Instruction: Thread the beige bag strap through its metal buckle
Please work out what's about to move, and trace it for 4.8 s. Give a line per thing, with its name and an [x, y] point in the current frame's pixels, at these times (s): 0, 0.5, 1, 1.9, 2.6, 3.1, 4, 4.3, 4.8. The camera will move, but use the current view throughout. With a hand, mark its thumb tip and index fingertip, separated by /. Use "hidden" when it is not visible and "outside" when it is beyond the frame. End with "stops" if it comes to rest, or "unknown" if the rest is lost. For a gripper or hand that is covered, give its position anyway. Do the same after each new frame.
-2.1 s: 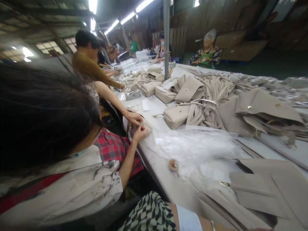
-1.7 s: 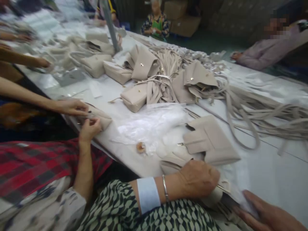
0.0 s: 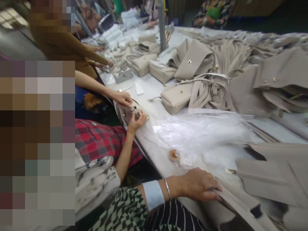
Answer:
beige handbag: [236, 213] [225, 202] outside outside outside outside outside outside outside
beige bag strap with metal buckle: [236, 207] [227, 194] [265, 227] outside outside outside outside outside outside
left hand: [223, 202]/[220, 191] [206, 184]/[196, 177] [241, 211]/[250, 207] outside outside outside outside outside outside

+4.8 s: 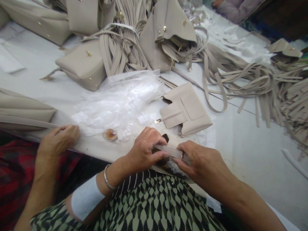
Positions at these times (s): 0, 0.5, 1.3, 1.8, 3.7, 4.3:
beige handbag: [168, 159] [164, 158] [162, 155] [165, 155] [177, 155] [170, 156]
beige bag strap with metal buckle: [171, 151] [167, 152] [167, 145] [166, 148] [176, 156] [173, 153]
left hand: [171, 154]/[166, 147] [156, 144]/[151, 148] [160, 151]/[162, 141] [167, 153]/[164, 144] unknown
right hand: [177, 157]/[182, 156] [179, 160]/[178, 156] [178, 150]/[170, 142] [174, 151]/[169, 150] [185, 160]/[187, 162] [180, 158]/[173, 150]

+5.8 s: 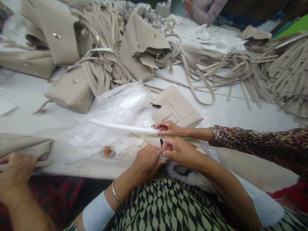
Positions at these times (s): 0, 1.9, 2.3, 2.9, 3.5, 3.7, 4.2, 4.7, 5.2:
beige handbag: [166, 164] hidden [158, 154] [159, 164] [150, 159] [150, 159] [156, 161] stops
beige bag strap with metal buckle: [164, 156] hidden [158, 159] [155, 157] [148, 149] [141, 147] [162, 159] [157, 160] [156, 162]

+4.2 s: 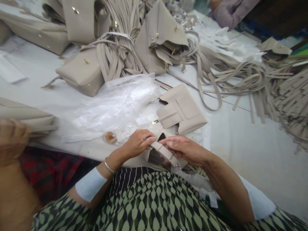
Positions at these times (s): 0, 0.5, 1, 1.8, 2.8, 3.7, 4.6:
beige bag strap with metal buckle: [165, 152] [159, 152] [157, 154] [155, 157] [154, 151] [153, 151] [166, 153]
left hand: [153, 137]/[153, 138] [150, 151]/[147, 148] [148, 156]/[143, 155] [149, 153]/[148, 156] [153, 152]/[150, 152] [152, 150]/[149, 151] [150, 146]/[147, 147]
right hand: [165, 144]/[159, 147] [168, 158]/[165, 156] [154, 147]/[157, 157] [154, 150]/[158, 162] [155, 154]/[159, 163] [154, 151]/[159, 160] [163, 148]/[170, 155]

